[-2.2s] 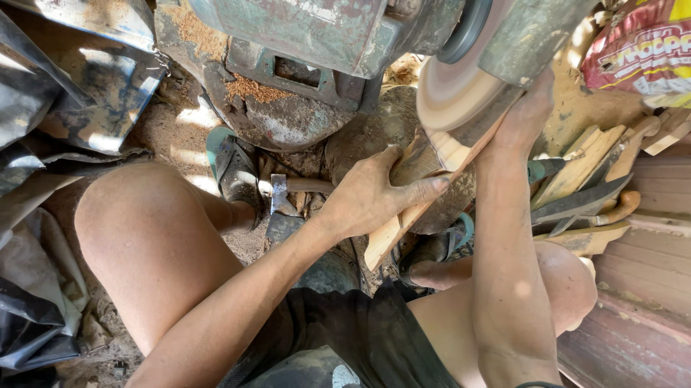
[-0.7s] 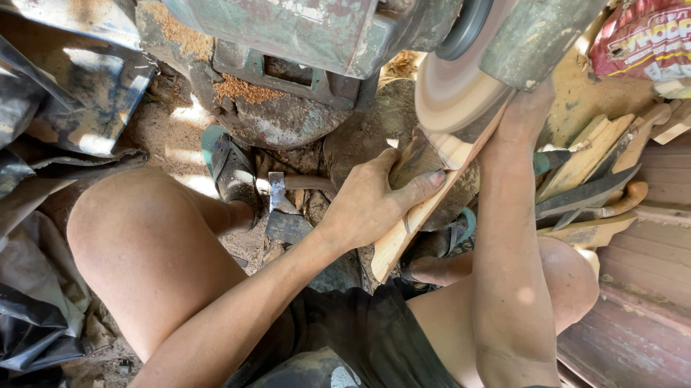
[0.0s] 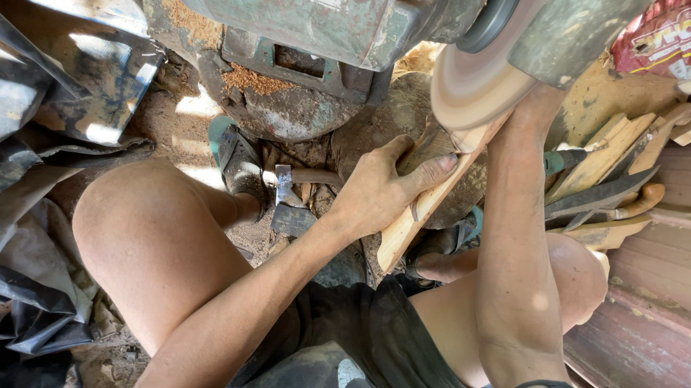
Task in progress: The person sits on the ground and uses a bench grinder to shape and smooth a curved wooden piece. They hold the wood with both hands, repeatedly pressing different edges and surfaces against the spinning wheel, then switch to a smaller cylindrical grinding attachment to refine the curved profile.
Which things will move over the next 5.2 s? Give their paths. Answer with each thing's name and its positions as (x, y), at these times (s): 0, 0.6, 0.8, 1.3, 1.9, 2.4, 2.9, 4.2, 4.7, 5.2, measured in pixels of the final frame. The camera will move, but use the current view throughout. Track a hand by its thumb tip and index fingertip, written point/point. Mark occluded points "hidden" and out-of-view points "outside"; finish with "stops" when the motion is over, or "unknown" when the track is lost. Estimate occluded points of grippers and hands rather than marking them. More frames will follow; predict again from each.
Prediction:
curved carved wooden piece: (477, 138) (468, 138) (471, 142) (473, 134) (469, 145) (489, 133) (472, 141) (533, 171) (574, 188) (559, 189)
left hand: (450, 165)/(406, 145) (436, 169)/(398, 151) (441, 181)/(398, 151) (445, 159)/(402, 141) (433, 179)/(397, 165) (453, 182)/(406, 149) (441, 177)/(398, 150) (429, 230)/(439, 221) (421, 241)/(429, 218) (410, 224)/(423, 198)
right hand: (552, 50)/(552, 35) (534, 60)/(517, 47) (549, 72)/(520, 52) (554, 55)/(544, 40) (542, 73)/(519, 56) (578, 68)/(552, 47) (555, 60)/(533, 49) (636, 114)/(579, 92) (688, 167)/(656, 132) (667, 169)/(647, 134)

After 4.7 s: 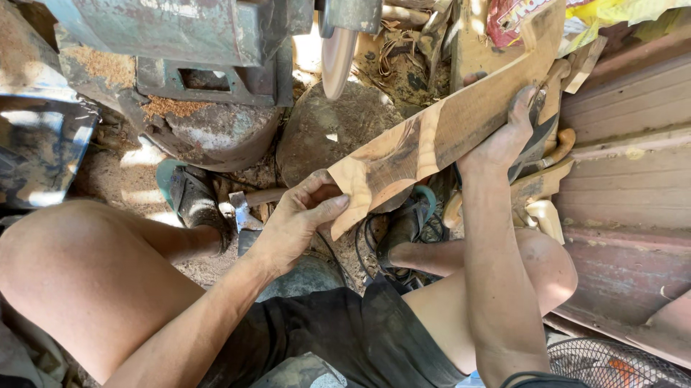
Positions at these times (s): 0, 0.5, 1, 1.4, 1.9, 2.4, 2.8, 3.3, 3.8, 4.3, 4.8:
curved carved wooden piece: (456, 125) (446, 130) (430, 133) (424, 122) (392, 88) (380, 86) (366, 110) (363, 112) (359, 115) stops
left hand: (346, 200)/(352, 183) (333, 189)/(343, 168) (320, 176)/(326, 172) (343, 189)/(350, 188) (363, 194)/(328, 153) (351, 173)/(316, 135) (346, 169)/(311, 134) (347, 160)/(329, 142) (342, 165)/(321, 140) (339, 165)/(324, 140) (337, 168)/(320, 142)
right hand: (535, 89)/(506, 71) (522, 95)/(502, 75) (511, 92)/(491, 75) (481, 83)/(461, 69) (444, 45)/(420, 36) (418, 34)/(404, 23) (403, 33)/(395, 28) (393, 32)/(401, 25) (389, 37)/(395, 27) (392, 37)/(397, 29) (383, 38)/(389, 28)

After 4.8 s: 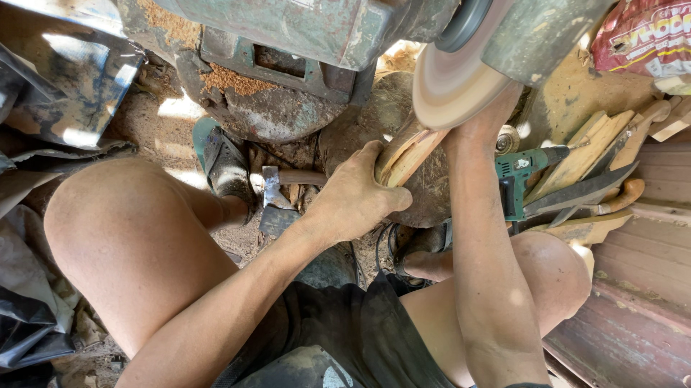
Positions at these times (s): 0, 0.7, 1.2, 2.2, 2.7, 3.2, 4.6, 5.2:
curved carved wooden piece: (434, 136) (458, 133) (448, 135) (431, 137) (442, 135) (425, 136) (431, 135) (433, 135)
left hand: (404, 201)/(386, 158) (411, 211)/(377, 149) (405, 208)/(375, 151) (394, 205)/(383, 161) (393, 207)/(379, 154) (393, 199)/(384, 159) (371, 204)/(369, 147) (354, 207)/(354, 149)
right hand: (492, 49)/(498, 36) (533, 68)/(522, 48) (520, 58)/(516, 42) (488, 54)/(493, 40) (520, 64)/(511, 46) (493, 47)/(491, 34) (535, 72)/(543, 64) (526, 86)/(542, 79)

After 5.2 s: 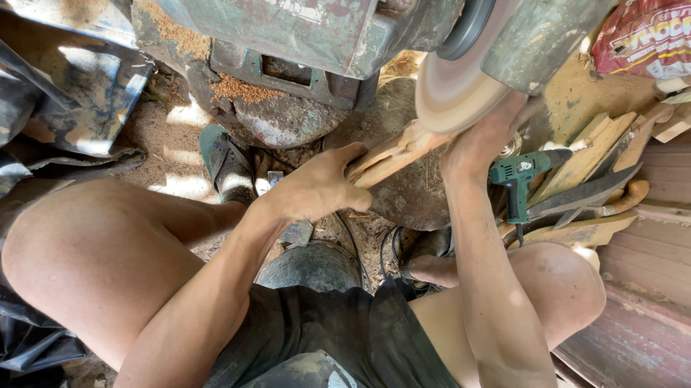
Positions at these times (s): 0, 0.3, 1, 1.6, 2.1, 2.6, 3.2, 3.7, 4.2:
curved carved wooden piece: (436, 138) (473, 146) (459, 145) (471, 136) (469, 136) (460, 142) stops
left hand: (360, 209)/(358, 153) (367, 223)/(366, 147) (411, 249)/(369, 179) (430, 238)/(383, 171) (431, 225)/(386, 160) (417, 231)/(374, 165) (416, 235)/(373, 169) (424, 219)/(381, 161) (426, 212)/(387, 160)
right hand: (526, 89)/(542, 82) (571, 117)/(540, 84) (547, 85)/(515, 56) (556, 72)/(538, 49) (560, 62)/(542, 43) (535, 73)/(515, 53) (535, 80)/(522, 59) (522, 66)/(507, 54) (523, 61)/(516, 49)

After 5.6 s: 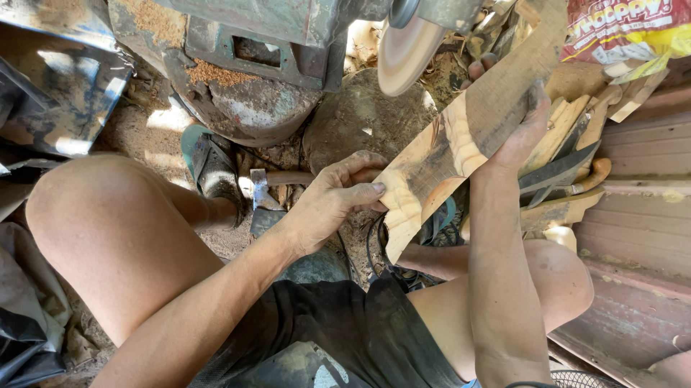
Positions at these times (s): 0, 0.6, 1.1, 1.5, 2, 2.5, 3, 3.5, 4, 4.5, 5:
curved carved wooden piece: (479, 121) (489, 126) (473, 124) (428, 157) (423, 162) (423, 162) (423, 162) (434, 164) (254, 208) (115, 266) (133, 195)
left hand: (382, 187)/(392, 166) (385, 181)/(394, 165) (376, 182)/(380, 164) (126, 31)/(90, 22) outside outside (135, 63)/(133, 50) (128, 62)/(135, 55) (203, 242)/(213, 228) (14, 150)/(25, 132) (37, 110)/(48, 91)
right hand: (542, 85)/(506, 61) (560, 96)/(526, 70) (515, 99)/(500, 88) (447, 138)/(441, 131) (340, 114)/(363, 104) (347, 59)/(341, 58) (344, 22)/(368, 22) (405, 204)/(387, 159) (295, 232)/(315, 186) (53, 215)/(60, 174) (135, 150)/(142, 138)

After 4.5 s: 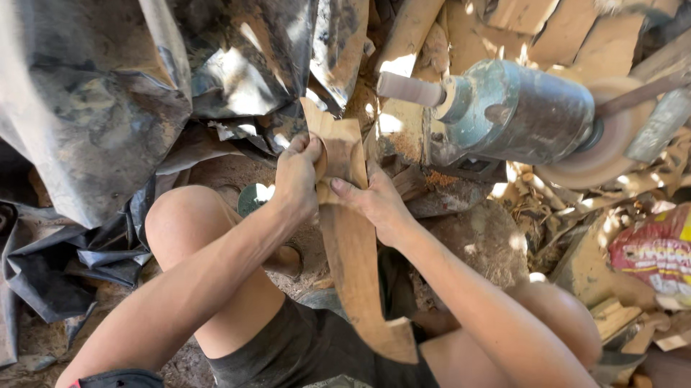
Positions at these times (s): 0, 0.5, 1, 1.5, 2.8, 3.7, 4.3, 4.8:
curved carved wooden piece: (348, 228) (382, 196) (398, 188) (402, 192) (439, 194) (449, 196) (431, 200) (445, 204)
left hand: (315, 138)/(324, 133) (337, 127)/(351, 122) (355, 119)/(367, 114) (362, 121)/(374, 115) (363, 116)/(380, 115) (361, 109)/(376, 107) (356, 119)/(369, 117) (360, 111)/(371, 113)
right hand: (334, 182)/(334, 163) (375, 173)/(364, 167) (389, 167)/(379, 160) (396, 161)/(381, 155) (440, 165)/(422, 160) (456, 184)/(428, 178) (432, 178)/(414, 160) (442, 194)/(436, 183)

